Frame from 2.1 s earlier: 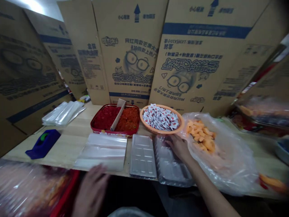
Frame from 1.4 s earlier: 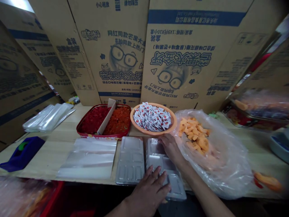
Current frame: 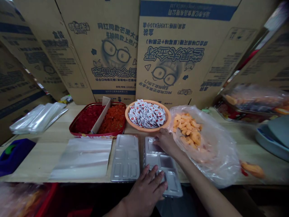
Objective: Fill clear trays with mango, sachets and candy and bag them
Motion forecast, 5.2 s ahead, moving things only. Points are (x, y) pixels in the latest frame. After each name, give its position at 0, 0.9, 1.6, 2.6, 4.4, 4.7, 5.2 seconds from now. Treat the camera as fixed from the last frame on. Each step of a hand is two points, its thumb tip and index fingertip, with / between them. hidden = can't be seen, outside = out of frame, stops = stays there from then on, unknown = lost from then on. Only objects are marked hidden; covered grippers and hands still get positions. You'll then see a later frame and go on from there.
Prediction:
clear compartment tray: (162, 165) (160, 162) (160, 161) (157, 158) (154, 156) (151, 157) (147, 157)
left hand: (158, 196)/(167, 184) (158, 193)/(167, 182) (162, 192)/(165, 182) (166, 188)/(167, 186) (156, 169)/(147, 141) (152, 168)/(146, 143) (145, 167)/(141, 143)
right hand: (155, 141)/(155, 138) (156, 136)/(153, 136) (156, 137)/(153, 136) (154, 135)/(151, 134) unknown

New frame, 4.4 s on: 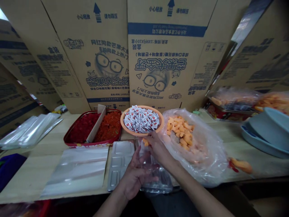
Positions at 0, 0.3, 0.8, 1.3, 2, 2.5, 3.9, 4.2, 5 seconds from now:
clear compartment tray: (149, 160) (146, 161) (143, 161) (122, 162) (90, 166) (73, 170) (62, 153) (62, 151) (64, 152)
orange mango slice: hidden (142, 144) (137, 144) (118, 146) (85, 151) (66, 157) (51, 150) (52, 146) (54, 145)
orange mango slice: hidden hidden hidden (164, 124) (96, 144) (79, 149) (59, 144) (59, 141) (61, 140)
red gummy candy: hidden hidden hidden hidden hidden hidden hidden (68, 146) (74, 157)
left hand: (151, 172)/(142, 146) (146, 172)/(141, 147) (140, 172)/(136, 148) (120, 173)/(117, 147) (87, 179)/(85, 154) (62, 188)/(63, 161) (52, 167)/(53, 153) (56, 161)/(56, 149) (59, 160)/(59, 148)

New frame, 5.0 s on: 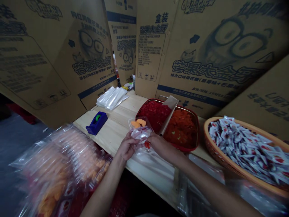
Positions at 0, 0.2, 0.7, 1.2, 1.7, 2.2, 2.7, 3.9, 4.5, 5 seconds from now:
orange gummy candy: hidden hidden hidden hidden (166, 133) (142, 141) (141, 144) stops
right hand: (150, 144)/(145, 146) (153, 140)/(150, 142) (175, 122)/(174, 122) (173, 142)/(172, 140) (166, 131)/(165, 125) (143, 140)/(143, 135) (149, 137)/(149, 132) (170, 130)/(165, 130) (150, 138)/(147, 138) (143, 142)/(141, 143)

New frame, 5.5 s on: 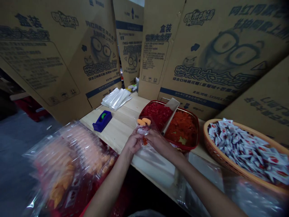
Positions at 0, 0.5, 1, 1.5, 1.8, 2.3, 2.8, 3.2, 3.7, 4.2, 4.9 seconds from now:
clear compartment tray: (147, 133) (146, 134) (151, 145) (187, 161) (198, 165) (212, 166) (222, 169) (218, 168) (212, 167) (217, 171) (175, 156)
orange mango slice: (141, 122) (139, 123) (145, 130) (181, 140) (192, 143) (204, 144) (212, 146) (209, 145) (205, 145) (208, 147) (170, 137)
orange mango slice: (147, 121) (145, 122) (153, 129) (191, 142) (203, 146) (216, 146) (225, 147) (222, 148) (217, 147) (221, 149) (179, 138)
red gummy candy: (150, 142) (150, 143) (152, 158) (190, 178) (201, 181) (216, 183) (228, 187) (223, 185) (216, 183) (222, 188) (177, 173)
orange gummy candy: (144, 141) (143, 143) (143, 157) (178, 174) (188, 177) (202, 178) (212, 181) (209, 180) (202, 178) (207, 182) (166, 171)
orange gummy candy: hidden (157, 141) (162, 160) (206, 186) (219, 190) (236, 194) (248, 196) (243, 196) (234, 192) (243, 201) (190, 178)
white and red sachet: hidden hidden hidden hidden hidden (234, 150) (219, 162) (209, 161) (203, 159) (207, 163) (167, 151)
left hand: (144, 137)/(142, 125) (142, 139)/(139, 126) (143, 148)/(143, 134) (179, 169)/(177, 144) (190, 173)/(188, 148) (205, 175)/(196, 146) (216, 177)/(209, 151) (210, 176)/(205, 150) (205, 175)/(197, 148) (209, 179)/(204, 152) (167, 167)/(163, 142)
right hand: (146, 140)/(141, 140) (165, 130)/(162, 131) (220, 140)/(220, 138) (229, 153)/(223, 153) (243, 154)/(233, 150) (238, 151)/(232, 152) (223, 163)/(225, 169) (233, 156)/(234, 151) (246, 156)/(239, 152) (234, 154)/(223, 149) (218, 181)/(214, 169)

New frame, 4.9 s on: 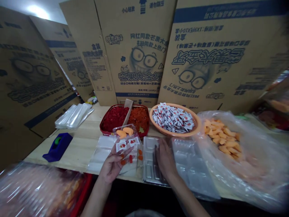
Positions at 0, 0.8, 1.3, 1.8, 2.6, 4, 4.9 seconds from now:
clear compartment tray: (128, 146) (122, 158) (124, 159) (129, 166) (147, 152) (151, 127) (153, 121)
orange mango slice: (121, 133) (115, 143) (117, 143) (120, 147) (144, 131) (158, 111) (160, 109)
orange mango slice: (128, 131) (122, 140) (124, 141) (134, 138) (152, 132) (165, 116) (168, 114)
red gummy candy: (131, 159) (124, 171) (126, 172) (132, 178) (145, 163) (145, 134) (145, 128)
orange gummy candy: (123, 162) (115, 175) (119, 175) (124, 181) (137, 159) (139, 129) (139, 122)
orange gummy candy: (140, 157) (134, 170) (136, 170) (141, 176) (155, 167) (151, 143) (150, 136)
white and red sachet: (121, 145) (115, 157) (117, 157) (123, 161) (142, 144) (148, 120) (150, 115)
white and red sachet: (134, 142) (126, 153) (129, 153) (138, 151) (153, 147) (159, 128) (160, 124)
clear tray lid: (156, 160) (155, 161) (152, 159) (133, 163) (147, 152) (151, 127) (153, 121)
clear plastic bag: (106, 156) (106, 156) (106, 156) (106, 156) (117, 153) (123, 166) (129, 173)
left hand: (121, 159)/(119, 139) (112, 169)/(112, 149) (114, 165)/(114, 150) (122, 167)/(120, 151) (124, 147)/(125, 142) (133, 160)/(129, 159) (134, 159)/(127, 161)
right hand: (159, 149)/(158, 141) (155, 138)/(153, 137) (149, 131)/(149, 138) (118, 135)/(122, 134) (152, 141)/(153, 138) (161, 122)/(161, 120) (163, 118)/(163, 117)

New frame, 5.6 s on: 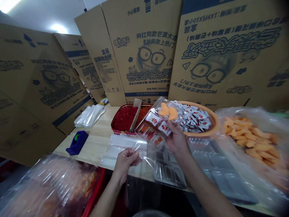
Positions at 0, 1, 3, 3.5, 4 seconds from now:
clear compartment tray: (159, 124) (143, 143) hidden hidden hidden
orange mango slice: (164, 110) (141, 128) hidden hidden hidden
orange mango slice: (173, 113) (148, 126) hidden hidden hidden
red gummy candy: (150, 135) (144, 160) hidden hidden hidden
orange gummy candy: (144, 129) (134, 156) hidden hidden hidden
orange gummy candy: (157, 142) (152, 161) hidden hidden hidden
white and red sachet: (153, 119) (137, 142) hidden hidden hidden
white and red sachet: (165, 128) (149, 142) hidden hidden hidden
clear tray lid: (159, 124) (143, 143) hidden hidden hidden
clear plastic bag: (144, 174) (140, 168) outside outside hidden
left hand: (139, 152)/(135, 156) (135, 147)/(135, 147) outside unknown
right hand: (168, 122)/(169, 119) (149, 135)/(150, 132) unknown

